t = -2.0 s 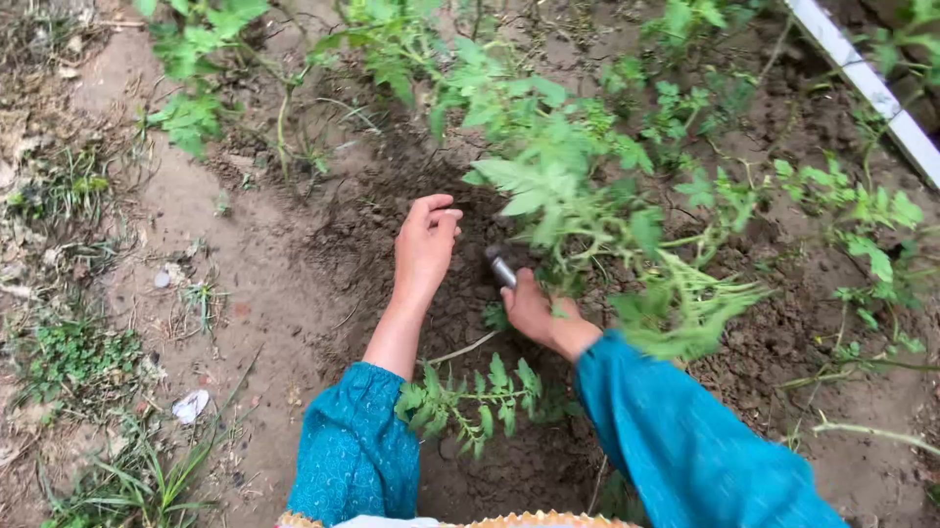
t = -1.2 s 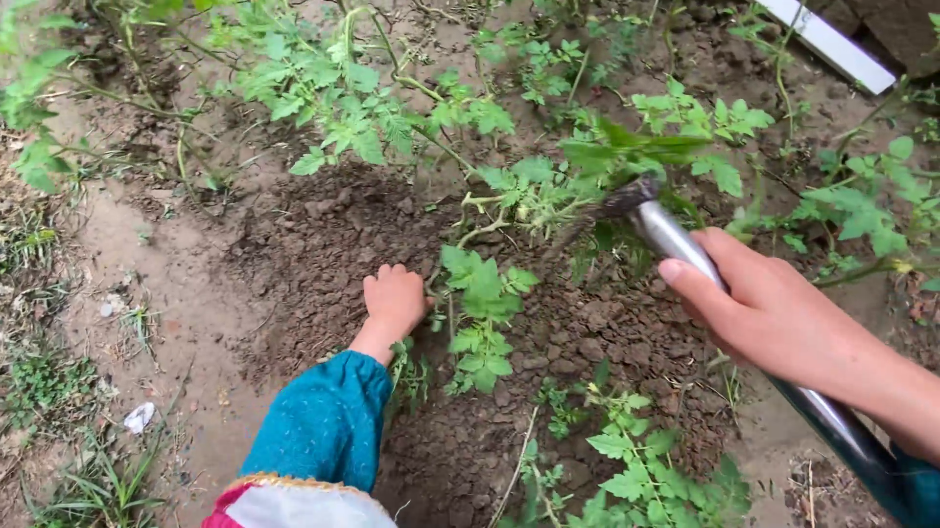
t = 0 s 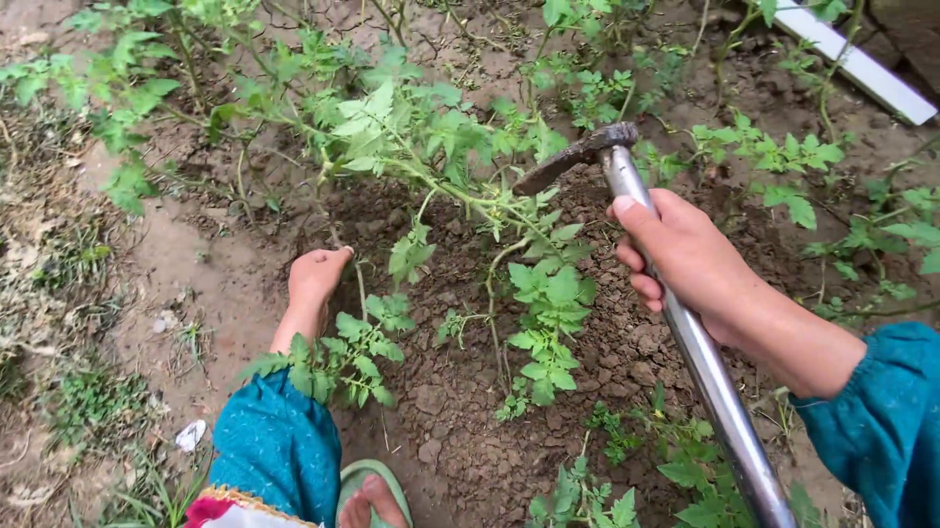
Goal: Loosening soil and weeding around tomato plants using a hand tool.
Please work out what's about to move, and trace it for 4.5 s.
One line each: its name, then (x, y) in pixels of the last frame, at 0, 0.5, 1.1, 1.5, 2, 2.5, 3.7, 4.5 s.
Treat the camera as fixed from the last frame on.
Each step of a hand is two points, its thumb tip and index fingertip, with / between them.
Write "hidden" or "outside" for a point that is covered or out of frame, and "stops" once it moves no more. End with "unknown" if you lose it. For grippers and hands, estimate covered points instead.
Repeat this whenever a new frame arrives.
metal hand hoe: (690, 334) (766, 335) (803, 334) (783, 318) (639, 275) (587, 219) (529, 221) (525, 222)
sprawling tomato plant with curved stems: (441, 191) (443, 201) (466, 194) (442, 183) (435, 201) (416, 233) (400, 248) (405, 243)
left hand: (348, 252)/(342, 264) (334, 211)/(327, 205) (748, 112)/(738, 97) (583, 83)/(572, 82) (458, 188)/(459, 163) (452, 245)/(434, 215) (442, 248)/(419, 228) (440, 234)/(423, 222)
right hand: (620, 206)/(613, 225) (717, 179)/(696, 199) (740, 201)/(746, 209) (718, 184)/(726, 194) (594, 202)/(603, 212) (536, 162)/(543, 150) (486, 143)/(493, 153) (489, 150)/(499, 175)

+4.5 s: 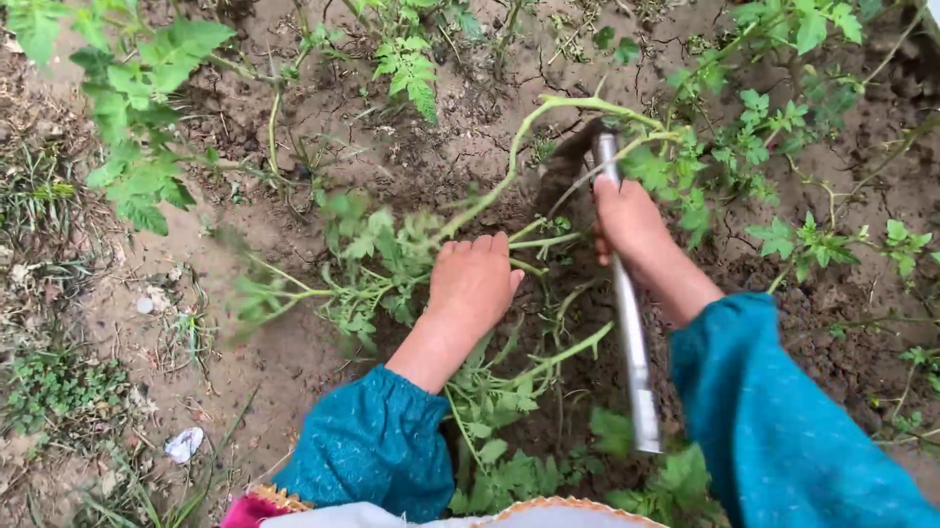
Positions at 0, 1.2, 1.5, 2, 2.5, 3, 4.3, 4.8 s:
metal hand hoe: (623, 282) (610, 266) (593, 247) (629, 232) (683, 280) (667, 220) (720, 231) (711, 257)
sprawling tomato plant with curved stems: (463, 264) (463, 262) (464, 261) (463, 261) (480, 255) (491, 258) (492, 245) (503, 244)
left hand: (519, 277)/(496, 253) (522, 283)/(506, 250) (522, 280)/(502, 247) (523, 278)/(503, 247) (538, 277)/(517, 243) (536, 282)/(514, 251) (538, 267)/(521, 231) (551, 256)/(546, 205)
right hand: (600, 179)/(601, 211) (566, 177)/(569, 204) (553, 159)/(555, 177) (572, 157)/(584, 185) (639, 192)/(651, 197) (649, 141)/(649, 174) (658, 149)/(669, 159) (730, 173)/(709, 195)

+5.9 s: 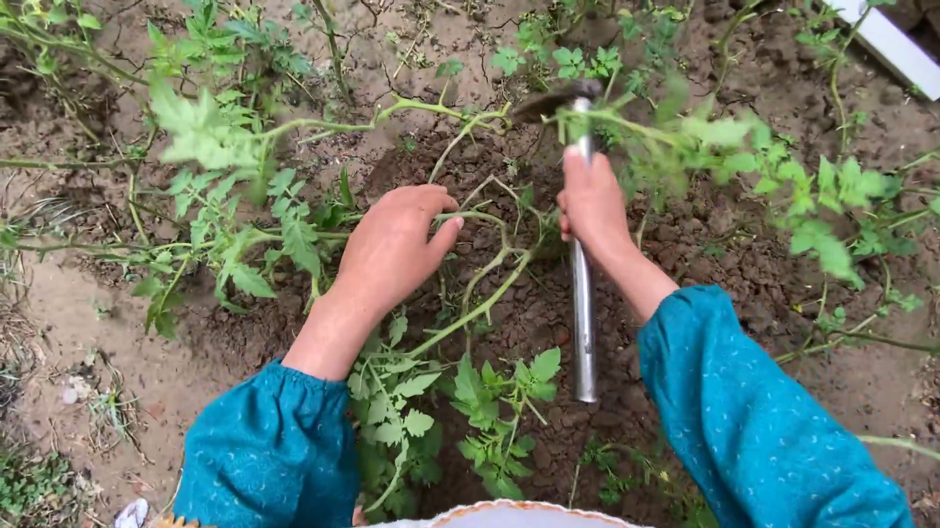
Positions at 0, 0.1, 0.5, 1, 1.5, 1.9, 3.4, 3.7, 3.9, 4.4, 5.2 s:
metal hand hoe: (580, 242) (568, 244) (588, 252) (572, 256) (613, 281) (598, 262) (554, 223) (587, 247) (589, 244) (616, 261) (597, 247)
sprawling tomato plant with curved stems: (389, 235) (384, 229) (407, 176) (353, 173) (337, 184) (351, 182) (411, 173) (425, 178) (417, 176) (420, 173) (427, 171)
left hand: (458, 222)/(447, 208) (461, 212)/(454, 191) (573, 109)/(578, 101) (352, 119)/(362, 99) (348, 138)/(357, 105) (368, 146)/(379, 126) (461, 107)/(465, 82) (481, 114)/(484, 91) (485, 118)/(489, 94) (469, 125)/(487, 99) (491, 108)/(490, 75)
right hand: (570, 151)/(571, 174) (541, 145)/(550, 162) (549, 157)/(554, 169) (546, 184)/(567, 192) (557, 197)/(564, 223) (560, 176)/(569, 198) (545, 134)/(547, 144) (562, 153)/(563, 151) (562, 180)/(561, 176) (588, 186)/(607, 205) (573, 165)/(592, 185)

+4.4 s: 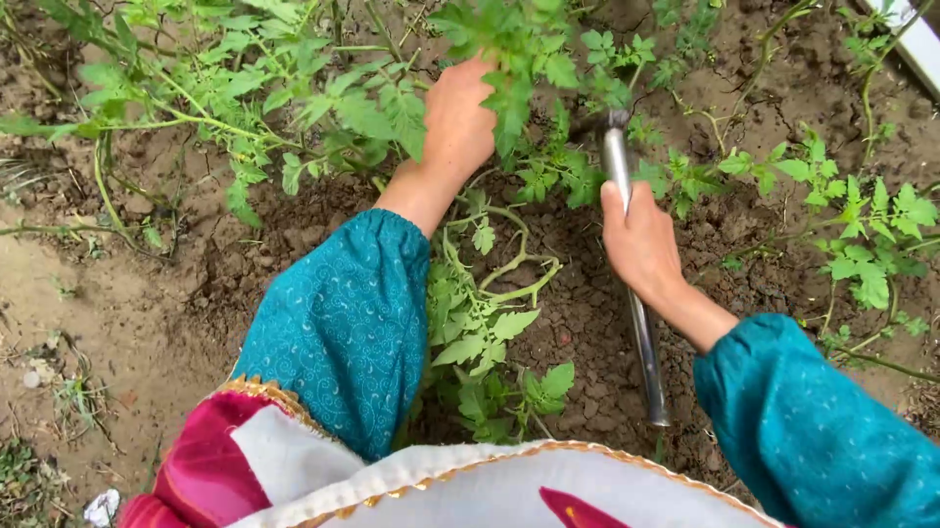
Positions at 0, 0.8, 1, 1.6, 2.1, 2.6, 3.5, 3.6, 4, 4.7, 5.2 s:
metal hand hoe: (632, 264) (610, 246) (584, 250) (656, 320) (604, 323) (663, 364) (776, 502) (797, 518) (821, 455) hidden hidden
sprawling tomato plant with curved stems: (426, 154) (434, 152) (434, 151) (406, 214) stops
left hand: (484, 104)/(507, 77) (510, 87)/(511, 49) (522, 78)/(524, 42) (580, 151)/(574, 111) (558, 354)/(552, 320) (552, 357)/(552, 326) (655, 387)/(678, 346) (649, 385)/(674, 341) (642, 381)/(664, 334) unknown
right hand: (610, 182)/(626, 202) (593, 157)/(611, 178) (574, 147)/(580, 168) (626, 236)/(644, 250) (597, 226)/(597, 250) (625, 282)/(644, 293) (720, 341)/(714, 370) (732, 352)/(730, 378) (732, 307)/(741, 320) unknown

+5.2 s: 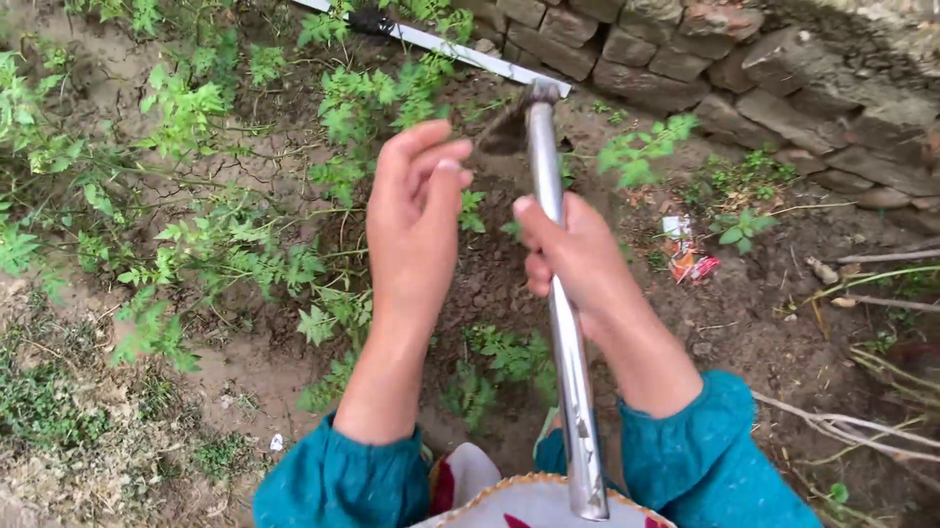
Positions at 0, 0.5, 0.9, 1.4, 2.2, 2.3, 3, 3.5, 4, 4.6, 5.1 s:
metal hand hoe: (562, 301) outside outside outside (668, 168) (649, 177) (585, 175) (633, 202) (652, 199) (648, 192) (638, 176)
leafy tomato plant with yellow flowers: (646, 150) (646, 150) (646, 150) (646, 150) (646, 150) (646, 150) (646, 150) (646, 150) (646, 150) (554, 156) (508, 248)
left hand: (447, 167)/(438, 134) (840, 35)/outside outside (869, 68)/(782, 77) (613, 211)/(568, 229) (597, 227)/(557, 241) (527, 178)/(502, 180) (609, 170)/(591, 153) (580, 206)/(576, 202) (571, 178)/(556, 176) (502, 194)/(479, 199)
right hand: (516, 203)/(528, 218) (913, 46)/(908, 75) outside outside (605, 142)/(609, 146) (595, 154)/(599, 158) (562, 177)/(561, 164) (622, 212)/(610, 199) (641, 206)/(637, 193) (613, 183)/(613, 180) (604, 165)/(605, 162)

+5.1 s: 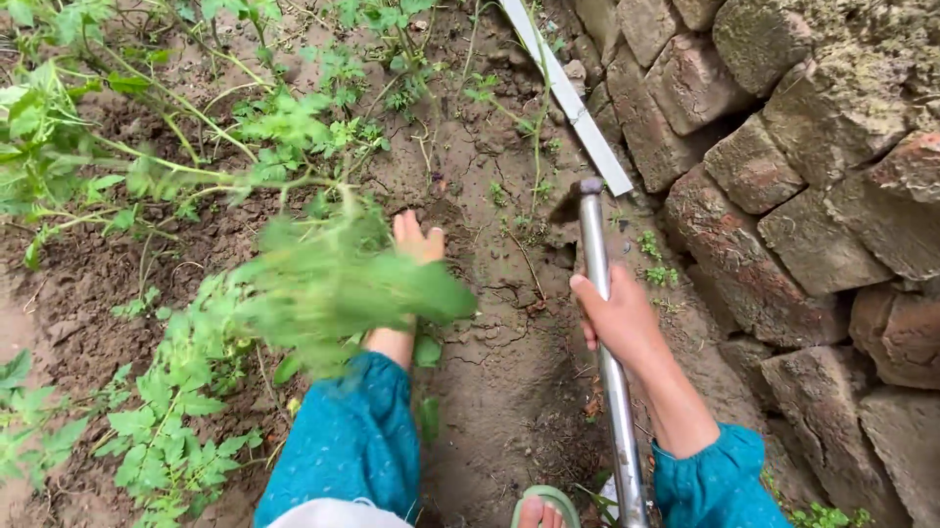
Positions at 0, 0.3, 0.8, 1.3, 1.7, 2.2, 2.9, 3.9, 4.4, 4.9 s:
metal hand hoe: (609, 352) (554, 360) (515, 343) (526, 396) (566, 374) (574, 359) (553, 330) (519, 262) (521, 301) (523, 311)
leafy tomato plant with yellow flowers: (338, 271) (269, 282) (250, 291) (251, 269) (252, 274) (249, 275) (250, 275) (233, 271) (259, 274) (244, 277)
left hand: (434, 230)/(405, 210) (408, 229)/(378, 219) (408, 230)/(395, 222) (417, 230)/(387, 236) (414, 241)/(383, 251) (419, 240)/(393, 245) (415, 240)/(392, 246) (418, 242)/(388, 244) (426, 243)/(397, 243) (419, 244)/(387, 245)
right hand: (571, 282)/(579, 284) (539, 273)/(527, 292) (495, 288)/(497, 312) (488, 324)/(493, 349) (529, 300)/(532, 326) (551, 294)/(547, 323) (511, 263)/(513, 291) (500, 209)/(497, 234) (495, 250)/(505, 275) (501, 252)/(512, 283)

